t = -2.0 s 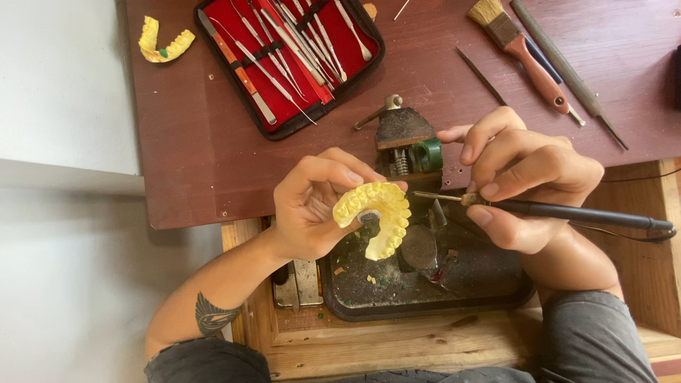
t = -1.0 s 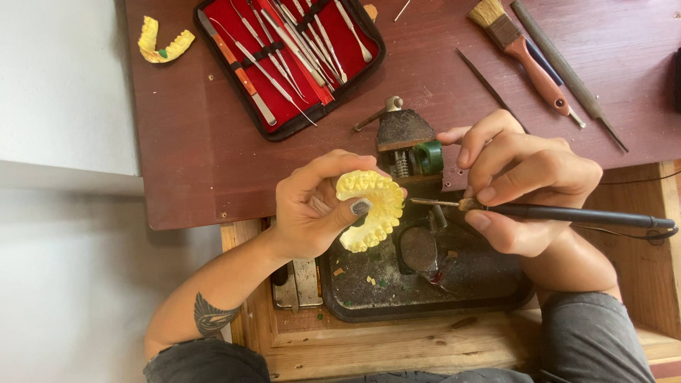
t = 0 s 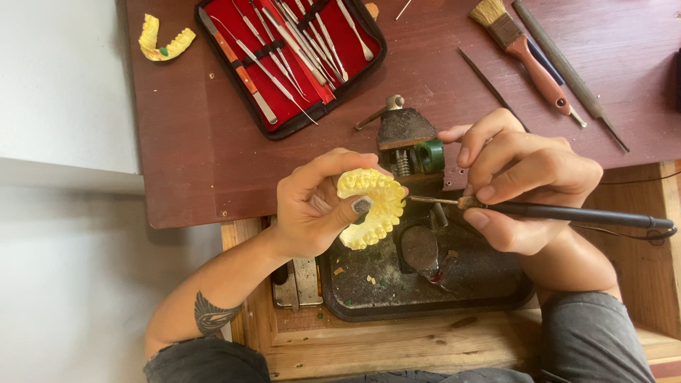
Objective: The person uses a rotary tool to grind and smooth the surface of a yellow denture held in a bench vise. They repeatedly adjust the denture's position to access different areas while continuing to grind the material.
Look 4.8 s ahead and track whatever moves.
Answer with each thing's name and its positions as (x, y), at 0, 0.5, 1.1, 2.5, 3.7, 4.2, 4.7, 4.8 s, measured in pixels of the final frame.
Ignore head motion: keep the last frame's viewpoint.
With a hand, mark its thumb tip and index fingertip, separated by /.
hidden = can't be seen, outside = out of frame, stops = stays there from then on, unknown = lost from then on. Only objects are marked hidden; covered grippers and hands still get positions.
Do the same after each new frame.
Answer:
left hand: (368, 201)/(370, 159) (367, 212)/(362, 176) (368, 219)/(362, 200) (366, 223)/(359, 202) (363, 224)/(357, 197) stops

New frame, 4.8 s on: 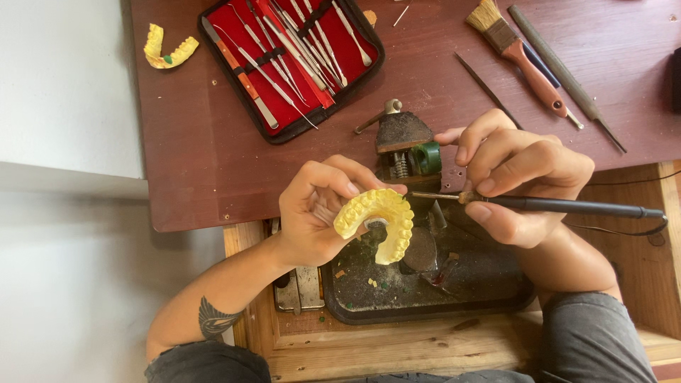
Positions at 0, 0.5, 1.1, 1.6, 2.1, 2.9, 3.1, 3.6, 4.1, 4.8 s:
yellow full-arch dental model: (386, 212) (387, 212) (387, 211) (387, 209) (388, 209) (383, 210) (381, 209) (373, 204) (371, 199) (377, 195)
black corded pen tool: (543, 204) (543, 201) (542, 200) (545, 200) (540, 201) (552, 131) (548, 130) stops
left hand: (366, 222)/(354, 193) (367, 220)/(355, 195) (367, 219)/(356, 193) (367, 218)/(356, 195) (368, 218)/(357, 196) (364, 221)/(354, 189) (364, 213)/(354, 175) (357, 202)/(344, 155) (355, 193)/(348, 154) (361, 234)/(355, 150)
right hand: (472, 201)/(490, 192) (474, 200)/(489, 188) (473, 200)/(487, 188) (477, 201)/(488, 189) (468, 200)/(483, 190) (514, 146)/(521, 125) (506, 144)/(517, 125) (502, 139)/(514, 123) stops

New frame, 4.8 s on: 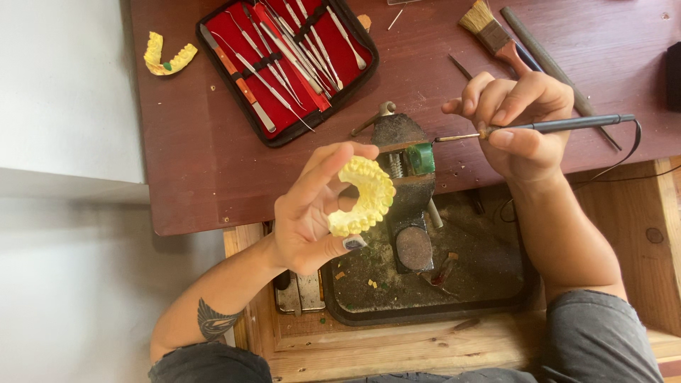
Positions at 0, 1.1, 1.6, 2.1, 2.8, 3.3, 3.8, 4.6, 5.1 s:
yellow full-arch dental model: (370, 197) (382, 207) stops
left hand: (355, 236)/(347, 153) (370, 249)/(353, 163) (368, 258)/(360, 164) (374, 258)/(364, 168) (370, 258)/(362, 166) (372, 257)/(362, 167) stops

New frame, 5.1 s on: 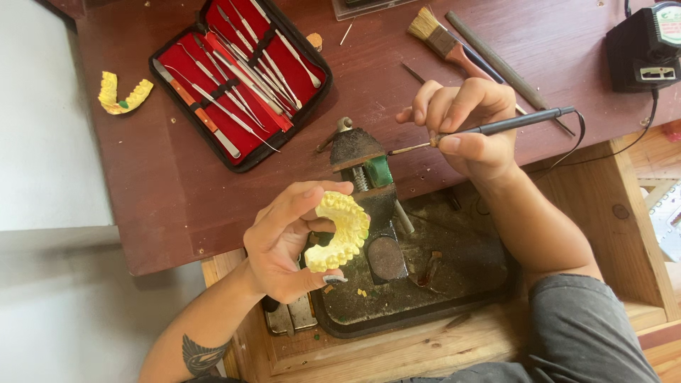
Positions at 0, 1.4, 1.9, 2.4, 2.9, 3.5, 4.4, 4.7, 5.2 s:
black corded pen tool: (483, 130) (494, 129) (489, 225) stops
left hand: (346, 276)/(321, 189) (340, 277)/(318, 189) (319, 274)/(317, 192) (321, 274)/(313, 193) (322, 271)/(315, 193) (317, 269)/(318, 194) (315, 273)/(322, 196) (320, 271)/(320, 196) (321, 272)/(319, 197)
right hand: (442, 146)/(450, 131) (454, 152)/(458, 134) (425, 235)/(442, 223) (421, 232)/(440, 225) stops

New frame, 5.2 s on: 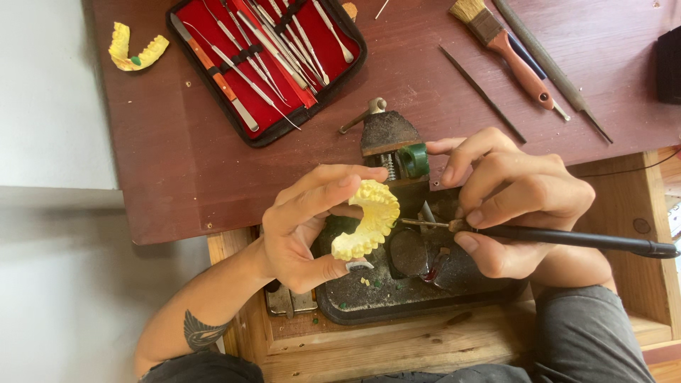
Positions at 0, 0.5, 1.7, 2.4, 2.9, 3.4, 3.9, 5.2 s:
yellow full-arch dental model: (377, 218) (376, 217) (376, 218) (376, 216) (375, 216) (375, 216) (371, 214) (336, 194)
black corded pen tool: (539, 235) (541, 234) (540, 234) (541, 234) (541, 233) (541, 234) (540, 202) (472, 250)
left hand: (348, 262)/(354, 181) (348, 262)/(354, 181) (347, 263)/(353, 180) (346, 263)/(351, 175) (346, 263)/(351, 177) (346, 263)/(351, 177) (347, 259)/(342, 164) (325, 241)/(291, 153)
right hand: (458, 226)/(479, 224) (460, 223)/(481, 224) (460, 225)/(479, 223) (457, 224)/(478, 222) (459, 224)/(479, 221) (459, 223)/(478, 221) (481, 217)/(504, 193) (418, 221)/(440, 229)

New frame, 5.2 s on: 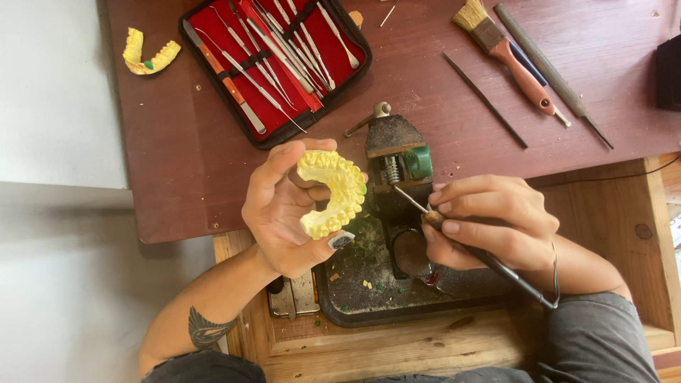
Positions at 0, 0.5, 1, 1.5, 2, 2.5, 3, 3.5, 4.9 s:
yellow full-arch dental model: (343, 193) (344, 193) (344, 194) (344, 194) (344, 195) (344, 195) (342, 193) (340, 193) (370, 215)
black corded pen tool: (473, 248) (467, 253) (464, 255) (462, 256) (463, 257) (462, 258) (461, 259) (461, 259) (551, 156)
left hand: (331, 238)/(300, 152) (333, 234)/(301, 153) (333, 237)/(301, 153) (331, 241)/(303, 151) (333, 240)/(301, 153) (338, 228)/(301, 153) (334, 231)/(299, 152) (332, 229)/(297, 152) (356, 252)/(342, 171)
right hand: (421, 220)/(443, 228) (419, 230)/(441, 232) (416, 230)/(441, 234) (416, 233)/(438, 238) (414, 233)/(439, 238) (415, 234)/(438, 239) (413, 236)/(438, 240) (414, 235)/(439, 241) (506, 160)/(519, 147)

